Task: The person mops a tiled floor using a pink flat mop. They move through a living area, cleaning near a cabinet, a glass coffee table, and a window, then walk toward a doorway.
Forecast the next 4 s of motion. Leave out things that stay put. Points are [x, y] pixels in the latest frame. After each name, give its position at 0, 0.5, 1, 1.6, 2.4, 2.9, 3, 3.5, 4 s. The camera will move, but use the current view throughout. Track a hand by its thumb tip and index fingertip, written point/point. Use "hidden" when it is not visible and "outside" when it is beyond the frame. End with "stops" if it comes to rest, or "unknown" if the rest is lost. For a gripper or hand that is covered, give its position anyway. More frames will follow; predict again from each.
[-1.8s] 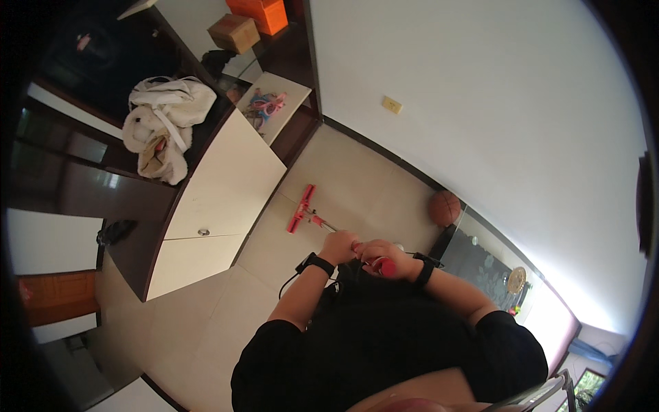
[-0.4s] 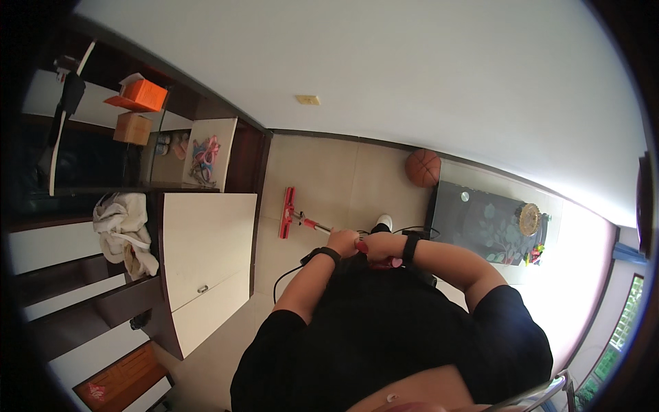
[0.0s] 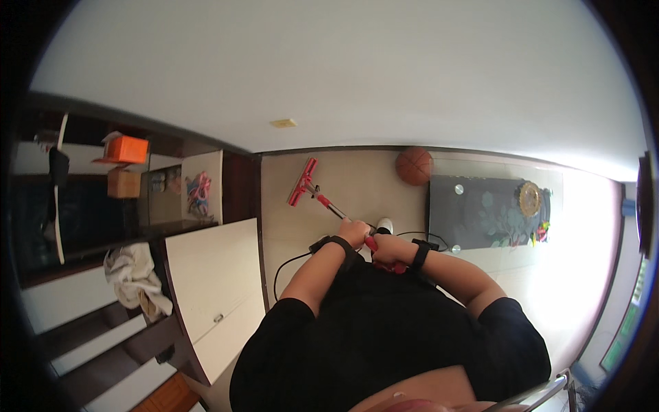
pink flat mop: [336, 211] [325, 217] [327, 240] [356, 328] [359, 290] [356, 241] [355, 238] [360, 249] [377, 309]
left hand: [366, 235]/[363, 236] [346, 253]/[345, 251] [341, 276]/[343, 273] [355, 355]/[360, 354] [356, 318]/[359, 315] [354, 273]/[357, 272] [354, 269]/[357, 268] [356, 280]/[362, 276] [374, 332]/[381, 326]
right hand: [375, 260]/[376, 254] [342, 278]/[349, 269] [337, 302]/[347, 293] [355, 384]/[363, 376] [354, 349]/[361, 338] [350, 301]/[358, 290] [349, 297]/[359, 285] [356, 307]/[363, 303] [378, 359]/[383, 354]

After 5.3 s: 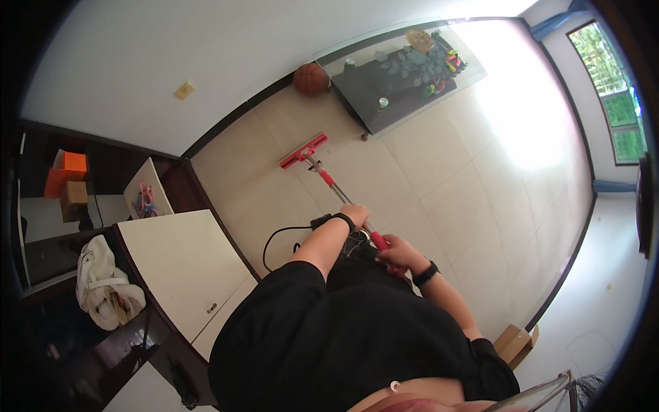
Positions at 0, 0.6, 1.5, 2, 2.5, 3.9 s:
pink flat mop: [341, 195] [326, 197] [413, 256] [417, 259] [374, 212] [449, 227]
left hand: [362, 226]/[362, 221] [347, 226]/[346, 219] [421, 277]/[426, 272] [428, 279]/[427, 275] [387, 236]/[388, 233] [448, 245]/[447, 240]
right hand: [380, 257]/[380, 247] [359, 253]/[362, 243] [455, 302]/[450, 293] [456, 304]/[451, 292] [408, 266]/[406, 255] [490, 266]/[493, 259]

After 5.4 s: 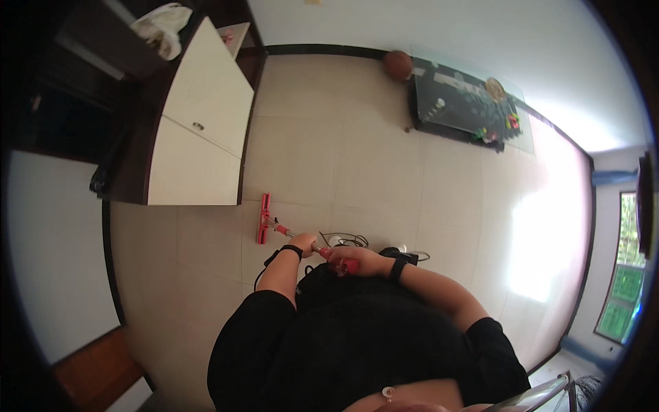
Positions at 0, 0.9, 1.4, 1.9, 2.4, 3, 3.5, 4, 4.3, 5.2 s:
pink flat mop: [308, 244] [374, 222] [447, 199] [488, 188] [521, 186] [546, 194] [565, 188] [580, 189] [582, 188] [585, 183]
left hand: [313, 249]/[313, 244] [376, 228]/[372, 219] [442, 209]/[441, 205] [486, 197]/[484, 193] [520, 196]/[519, 192] [547, 200]/[543, 196] [565, 195]/[564, 193] [580, 196]/[577, 194] [583, 196]/[580, 192] [586, 187]/[584, 185]
right hand: [344, 269]/[333, 259] [461, 331]/[459, 330] [491, 293]/[489, 291] [529, 275]/[527, 273] [538, 286]/[536, 285] [564, 264]/[562, 264] [573, 267]/[571, 267] [573, 270]/[571, 271] [593, 239]/[592, 239] [589, 253]/[588, 253]

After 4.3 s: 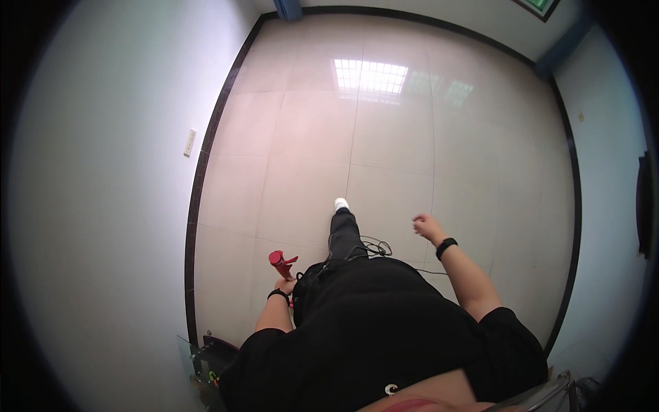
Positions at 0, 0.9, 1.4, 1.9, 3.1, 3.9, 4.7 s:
pink flat mop: [285, 273] [282, 176] [262, 84] [301, 115] [218, 340] outside hidden
left hand: [300, 280]/[295, 283] [289, 177]/[287, 181] [274, 98]/[272, 103] [311, 117]/[307, 125] [242, 323]/[241, 320] outside unknown
right hand: [413, 224]/[411, 222] [448, 160]/[447, 163] [397, 72]/[397, 73] [420, 81]/[420, 83] [212, 348]/[208, 344] outside unknown

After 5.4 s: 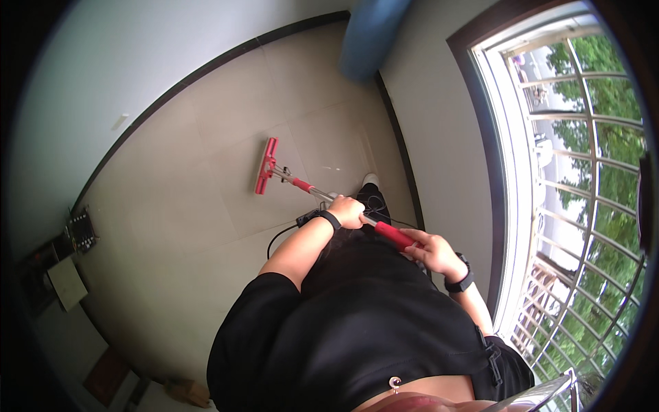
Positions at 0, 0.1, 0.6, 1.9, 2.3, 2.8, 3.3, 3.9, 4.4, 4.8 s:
pink flat mop: [324, 197] [337, 188] [419, 135] [533, 124] [551, 106] [545, 78] [542, 76] [549, 90] [558, 107] [563, 100]
left hand: [359, 220]/[355, 217] [362, 213]/[359, 209] [424, 158]/[422, 157] [530, 139]/[529, 138] [549, 119]/[547, 118] [543, 90]/[542, 90] [537, 85]/[537, 85] [545, 87]/[542, 86] [551, 93]/[549, 93] [552, 89]/[550, 89]
right hand: [409, 250]/[404, 231] [410, 242]/[406, 223] [455, 173]/[455, 169] [551, 146]/[549, 149] [566, 128]/[564, 128] [559, 98]/[557, 98] [554, 91]/[552, 92] [557, 106]/[555, 108] [568, 130]/[566, 132] [576, 116]/[575, 118]

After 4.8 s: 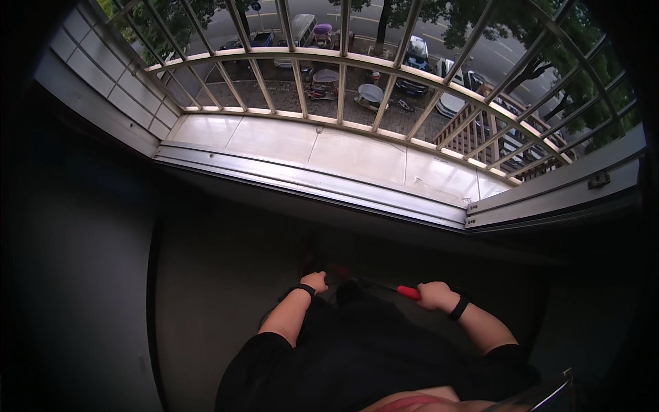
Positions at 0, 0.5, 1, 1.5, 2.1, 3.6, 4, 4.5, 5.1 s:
pink flat mop: [360, 279] [305, 281] [249, 276] [239, 284] [254, 272] [392, 292] [406, 272] [386, 265] [296, 255]
left hand: [326, 286]/[325, 275] [334, 289]/[330, 286] [280, 292]/[277, 290] [262, 297]/[262, 292] [279, 283]/[280, 280] [392, 333]/[391, 327] [396, 304]/[399, 303] [371, 303]/[374, 299] [307, 297]/[318, 291]
right hand: [420, 303]/[422, 295] [335, 325]/[346, 313] [290, 320]/[300, 312] [269, 313]/[274, 305] [304, 298]/[309, 291] [435, 370]/[433, 362] [437, 344]/[437, 338] [402, 345]/[405, 345] [274, 338]/[295, 340]

